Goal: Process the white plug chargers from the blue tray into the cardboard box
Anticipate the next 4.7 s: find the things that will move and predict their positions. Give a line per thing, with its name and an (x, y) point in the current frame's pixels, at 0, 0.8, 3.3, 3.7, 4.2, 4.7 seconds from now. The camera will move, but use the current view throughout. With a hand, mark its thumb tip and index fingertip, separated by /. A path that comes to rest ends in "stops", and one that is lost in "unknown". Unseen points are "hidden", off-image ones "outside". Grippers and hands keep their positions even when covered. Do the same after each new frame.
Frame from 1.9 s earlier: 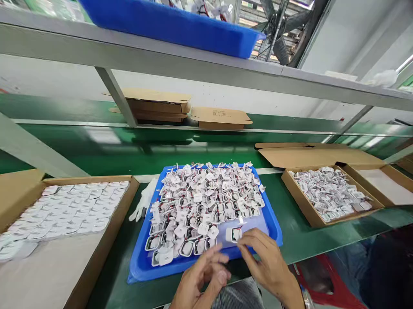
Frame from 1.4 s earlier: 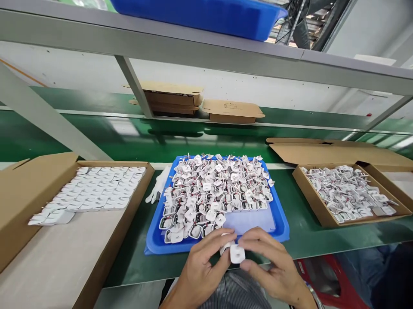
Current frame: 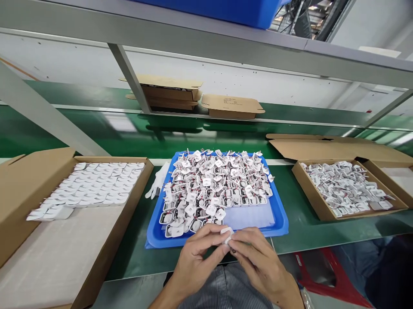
white plug charger: (228, 238) (232, 246) (240, 242) (235, 244) (241, 242) (241, 242)
left hand: (226, 246)/(234, 234) (226, 256)/(239, 246) unknown
right hand: (239, 253)/(227, 243) (238, 254)/(233, 232) (241, 250)/(239, 221) (243, 245)/(238, 228) (245, 248)/(242, 230) (245, 249)/(241, 229)

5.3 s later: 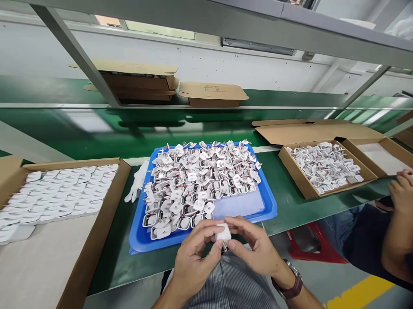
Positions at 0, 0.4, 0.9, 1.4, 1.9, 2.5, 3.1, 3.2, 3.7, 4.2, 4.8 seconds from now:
white plug charger: (223, 234) (223, 236) (222, 234) (222, 237) (223, 241) (219, 243) (218, 245) stops
left hand: (218, 239)/(225, 231) (219, 242)/(226, 235) (218, 239)/(222, 223) (217, 245)/(225, 234) (219, 246)/(224, 232) (215, 250)/(221, 233) (212, 253)/(223, 238) (213, 254)/(226, 239) (209, 261)/(225, 241) (212, 251)/(219, 239) (212, 249)/(212, 236)
right hand: (229, 243)/(223, 219) (227, 241)/(223, 218) (227, 242)/(222, 219) (228, 243)/(223, 222) (229, 243)/(224, 220) (226, 248)/(219, 231) (224, 251)/(216, 236) (226, 251)/(217, 237) (227, 253)/(215, 237) (226, 258)/(216, 231) (224, 261)/(217, 232)

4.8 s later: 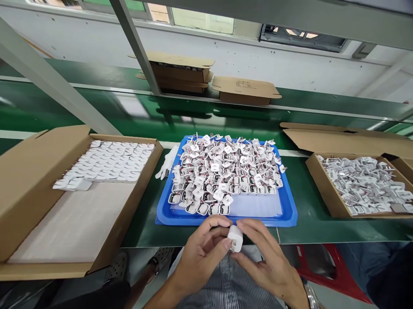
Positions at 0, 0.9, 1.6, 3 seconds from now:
left hand: (230, 239)/(231, 226) (234, 249)/(241, 232) (229, 234)/(236, 229) (226, 247)/(240, 236)
right hand: (238, 254)/(237, 224) (245, 247)/(243, 233) (248, 239)/(243, 231) (239, 250)/(236, 221)

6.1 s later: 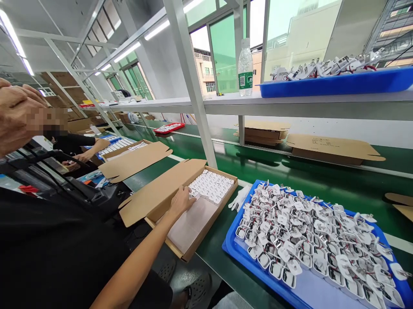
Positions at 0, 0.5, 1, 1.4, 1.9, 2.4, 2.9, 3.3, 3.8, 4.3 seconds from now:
white plug charger: (291, 273) (291, 273) (291, 273) (291, 273) (293, 274) (296, 300) outside (299, 304) (302, 308) outside
left hand: (196, 194)/(192, 191) (210, 211)/(217, 214) (277, 285)/(323, 287) (260, 268)/(260, 305) (277, 290)/(288, 297) (292, 292)/(304, 286) (293, 303)/(305, 302) (292, 304)/(303, 294) outside/(307, 295) outside/(321, 308)

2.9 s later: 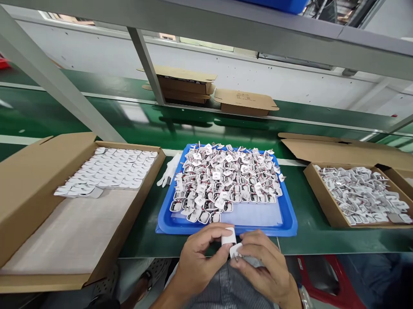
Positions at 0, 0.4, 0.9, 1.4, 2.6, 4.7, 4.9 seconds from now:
left hand: (227, 242)/(235, 237) (226, 243)/(233, 231) (232, 244)/(236, 230) (233, 246)/(245, 233) (230, 248)/(242, 241) (22, 195)/(23, 185) (137, 228)/(144, 224)
right hand: (238, 260)/(238, 255) (247, 252)/(239, 244) (244, 254)/(235, 248) (245, 253)/(241, 229) (241, 253)/(238, 231) (243, 234)/(239, 222) (230, 225)/(227, 216)

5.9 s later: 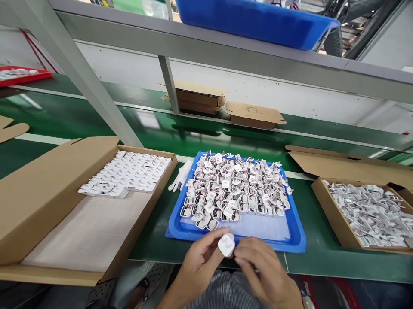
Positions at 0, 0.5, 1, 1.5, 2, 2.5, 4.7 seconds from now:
white plug charger: (226, 245) (240, 251) (248, 241) (257, 243) (259, 246) (268, 239) hidden
left hand: (226, 245)/(232, 230) (233, 249)/(241, 240) (236, 251)/(242, 232) (239, 255)/(251, 239) (240, 257)/(250, 248) (239, 251)/(245, 235) (180, 228)/(186, 237)
right hand: (242, 258)/(233, 254) (246, 269)/(241, 259) (251, 256)/(246, 249) (252, 258)/(248, 236) (250, 262)/(249, 235) (256, 248)/(256, 232) (221, 237)/(216, 233)

